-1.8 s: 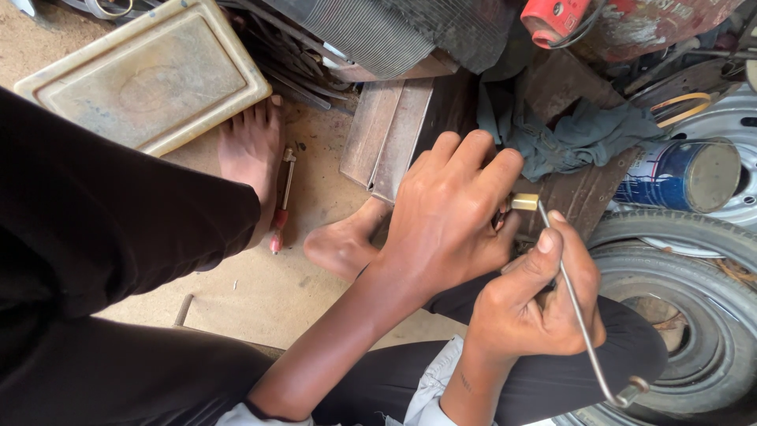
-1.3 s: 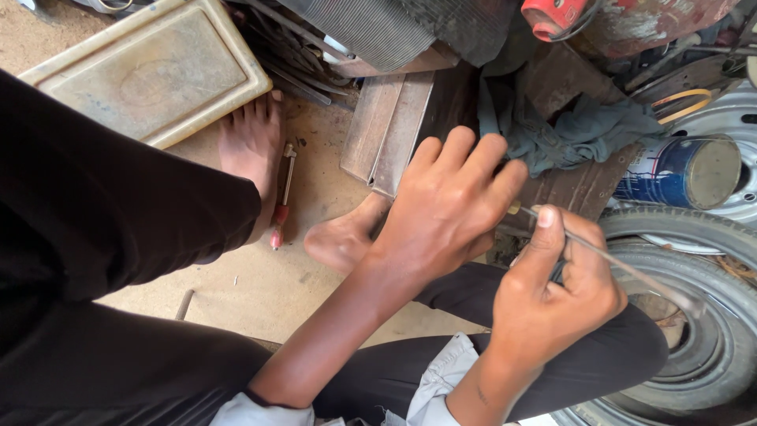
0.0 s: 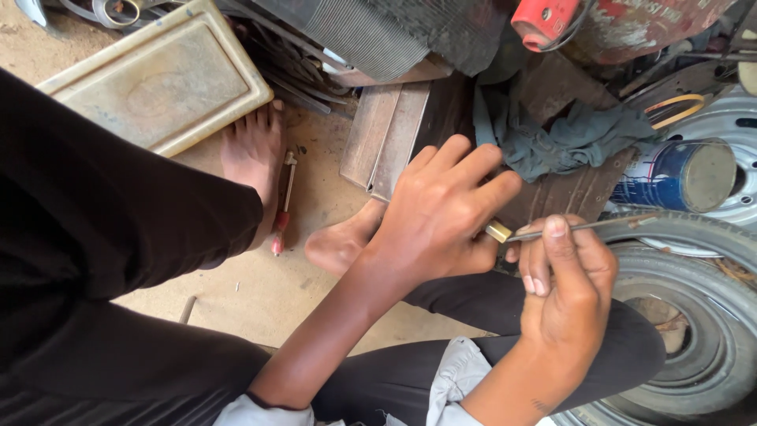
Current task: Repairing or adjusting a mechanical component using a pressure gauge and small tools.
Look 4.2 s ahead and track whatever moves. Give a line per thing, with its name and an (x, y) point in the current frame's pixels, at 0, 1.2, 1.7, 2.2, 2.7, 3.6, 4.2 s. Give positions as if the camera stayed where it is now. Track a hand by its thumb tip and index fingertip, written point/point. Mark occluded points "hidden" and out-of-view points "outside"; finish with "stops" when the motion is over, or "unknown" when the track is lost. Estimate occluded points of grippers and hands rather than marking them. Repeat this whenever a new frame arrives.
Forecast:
round pressure gauge with brass stem: (491, 228) (476, 200) (479, 200) (492, 216) (497, 220) (501, 216) (508, 218)
bent metal rod with end fitting: (580, 227) (564, 280) (547, 300) (603, 315) (603, 317) (578, 316) (612, 254)
left hand: (484, 237)/(508, 193) (501, 208)/(480, 184) (501, 210)/(482, 185) (520, 233)/(501, 215) (528, 242)/(508, 222) (525, 232)/(510, 206) (482, 223)/(509, 177)
right hand: (560, 219)/(533, 236) (533, 232)/(516, 211) (521, 228)/(530, 212) (569, 270)/(554, 251) (563, 265)/(548, 252) (559, 254)/(560, 239) (545, 213)/(539, 221)

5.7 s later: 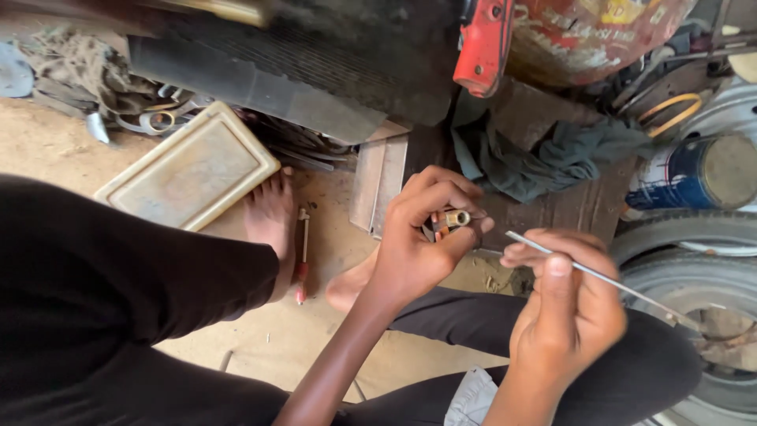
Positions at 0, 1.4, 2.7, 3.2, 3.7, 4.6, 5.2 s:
round pressure gauge with brass stem: (447, 221) (470, 251) (431, 223) (442, 222) (460, 237) (439, 239) (436, 226)
bent metal rod with end fitting: (597, 275) (562, 277) (519, 280) (486, 292) (518, 268) (538, 249) (519, 279)
left hand: (478, 225)/(465, 214) (460, 257)/(471, 228) (470, 220)/(439, 221) (463, 220)/(444, 207) (450, 255)/(456, 212) (452, 248)/(446, 229) (453, 229)/(440, 213)
right hand: (558, 254)/(547, 236) (510, 249)/(508, 255) (479, 255)/(481, 236) (464, 237)/(469, 230) (482, 235)/(481, 243) (515, 249)/(500, 238) (485, 247)/(488, 230)

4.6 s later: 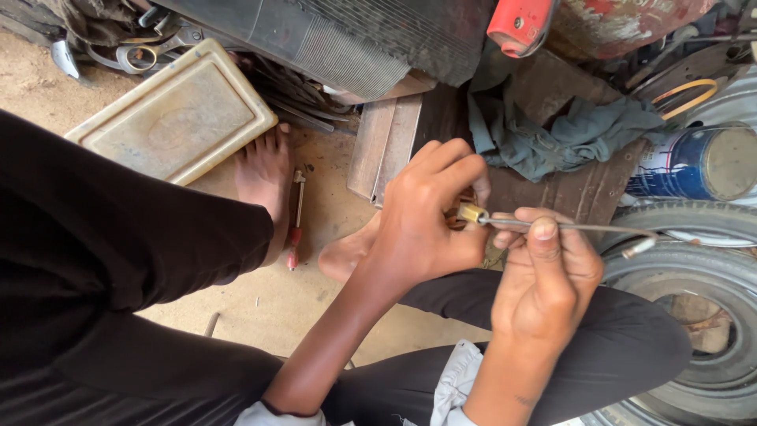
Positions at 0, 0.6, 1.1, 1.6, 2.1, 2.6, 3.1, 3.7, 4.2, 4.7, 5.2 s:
round pressure gauge with brass stem: (464, 211) (461, 195) (472, 198) (481, 220) (462, 203) (456, 191) (476, 228) (456, 195) (467, 208) (467, 220) (456, 199)
bent metal rod with end fitting: (570, 226) (552, 257) (536, 268) (590, 188) (578, 221) (521, 259) (580, 219) (534, 266) (550, 233) (570, 216) (542, 260)
left hand: (476, 220)/(474, 199) (478, 200)/(466, 181) (478, 205)/(475, 179) (466, 220)/(480, 192) (475, 211)/(469, 191) (462, 195)/(454, 179) (454, 234)/(483, 200) (472, 205)/(463, 183) (448, 218)/(463, 176) (463, 227)/(479, 205) (468, 204)/(463, 191)
right hand: (545, 224)/(527, 212) (517, 221)/(519, 202) (514, 210)/(514, 202) (532, 196)/(524, 196) (535, 214)/(514, 207) (484, 206)/(492, 194) (516, 217)/(515, 211) (493, 215)/(495, 206) (491, 205)/(493, 195) (519, 221)/(513, 211) (500, 220)/(509, 209)

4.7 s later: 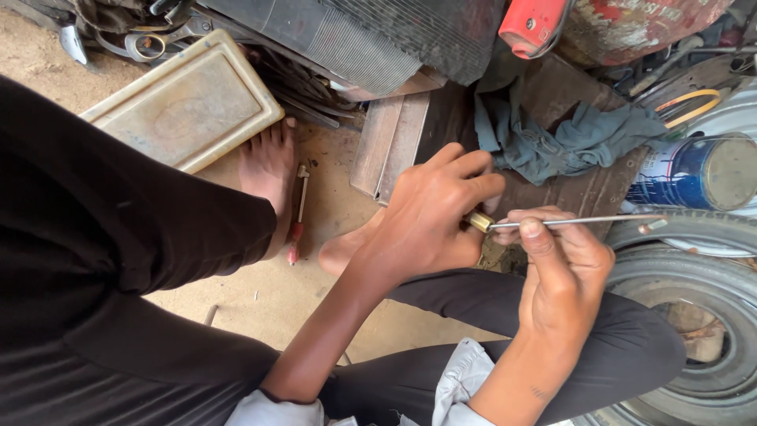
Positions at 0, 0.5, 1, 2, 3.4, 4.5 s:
round pressure gauge with brass stem: (474, 220) (465, 198) (474, 204) (456, 197) (469, 190) (470, 185)
bent metal rod with end fitting: (577, 220) (549, 262) (547, 258) (558, 248) (542, 256) (558, 231)
left hand: (470, 227)/(487, 205) (477, 204)/(473, 191) (468, 215)/(475, 171) (470, 207)/(465, 189) (476, 199)/(469, 182) (474, 195)/(471, 169)
right hand: (526, 223)/(521, 213) (509, 220)/(518, 210) (495, 214)/(500, 209) (504, 217)/(499, 209) (498, 202)/(508, 201) (512, 198)/(510, 194)

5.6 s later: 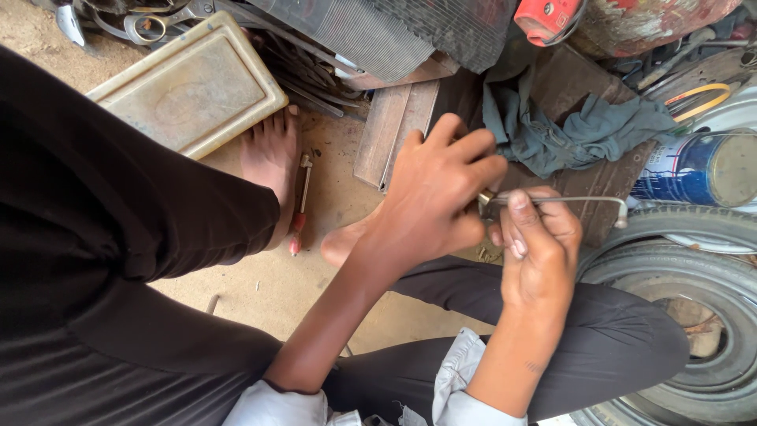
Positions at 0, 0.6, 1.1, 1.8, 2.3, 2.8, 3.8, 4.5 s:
round pressure gauge with brass stem: (484, 202) (497, 179) (485, 215) (503, 198) (494, 200) (485, 201) (482, 183) (465, 168)
bent metal rod with end fitting: (562, 199) (575, 225) (566, 224) (607, 241) (580, 195) (583, 206) (577, 193) (522, 247)
left hand: (467, 214)/(492, 184) (486, 194)/(491, 165) (460, 221)/(476, 193) (499, 225)/(506, 177) (456, 216)/(471, 200) (497, 216)/(487, 196) (488, 202)/(477, 185) (489, 147)/(452, 171)
right hand: (519, 194)/(513, 202) (518, 182)/(523, 178) (495, 209)/(500, 215) (550, 202)/(548, 205) (512, 193)/(513, 207) (541, 200)/(531, 212) (529, 179)/(516, 186) (496, 208)/(501, 197)

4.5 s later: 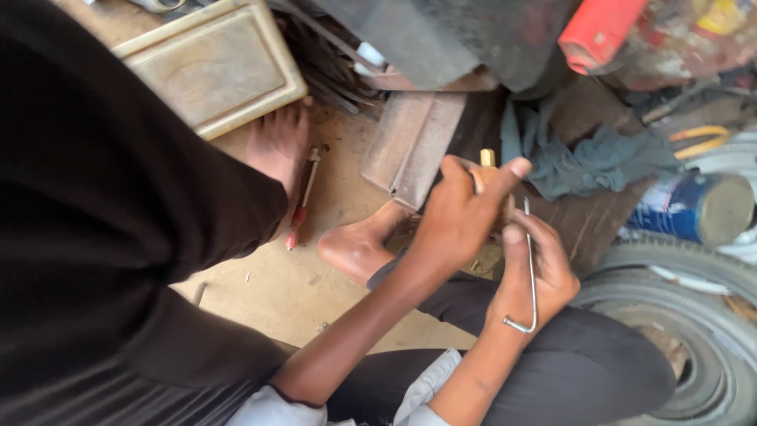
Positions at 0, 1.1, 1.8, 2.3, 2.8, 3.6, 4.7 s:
round pressure gauge with brass stem: (487, 183) (496, 199) (499, 196) (495, 192) (491, 197) (489, 200) (589, 239)
bent metal rod with end fitting: (531, 270) (514, 260) (510, 257) (491, 252) (491, 259) (490, 272) (585, 325)
left hand: (520, 168)/(472, 184) (492, 248)/(493, 261) (487, 247)/(489, 257) (493, 253)/(488, 258) (485, 251)/(482, 257) (480, 249)/(478, 258) (530, 201)/(531, 211)
right hand: (512, 227)/(517, 217) (505, 200)/(506, 188) (502, 197)/(510, 183) (491, 194)/(508, 181) (487, 201)/(509, 188) (484, 204)/(512, 185) (608, 247)/(594, 231)

